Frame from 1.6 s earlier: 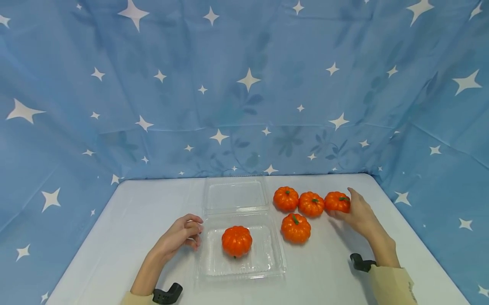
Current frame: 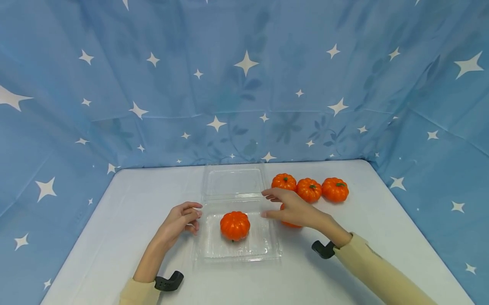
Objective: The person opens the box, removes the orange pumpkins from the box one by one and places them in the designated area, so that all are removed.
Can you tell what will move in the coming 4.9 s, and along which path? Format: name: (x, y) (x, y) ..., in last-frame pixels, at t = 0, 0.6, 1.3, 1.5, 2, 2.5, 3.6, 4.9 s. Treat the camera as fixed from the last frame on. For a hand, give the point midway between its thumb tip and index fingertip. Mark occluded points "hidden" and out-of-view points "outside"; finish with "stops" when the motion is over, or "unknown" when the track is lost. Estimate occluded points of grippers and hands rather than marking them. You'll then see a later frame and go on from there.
small orange pumpkin: (235, 226) (235, 226) (233, 227) (233, 228) (235, 226) (238, 223) (243, 221) (291, 207)
right hand: (267, 205) (245, 213) (233, 231) (234, 231) (235, 231) (240, 224) (249, 222) (298, 207)

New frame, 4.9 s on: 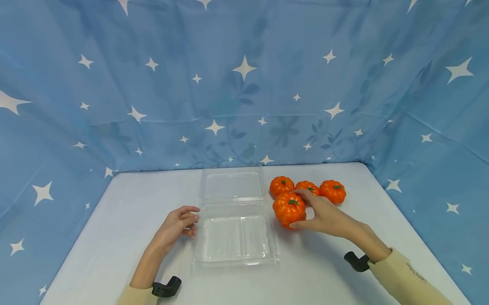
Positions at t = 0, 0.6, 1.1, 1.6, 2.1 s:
small orange pumpkin: (290, 209) (313, 208) (323, 212) (319, 215) (318, 216)
right hand: (296, 209) (322, 209) (330, 214) (325, 216) unknown

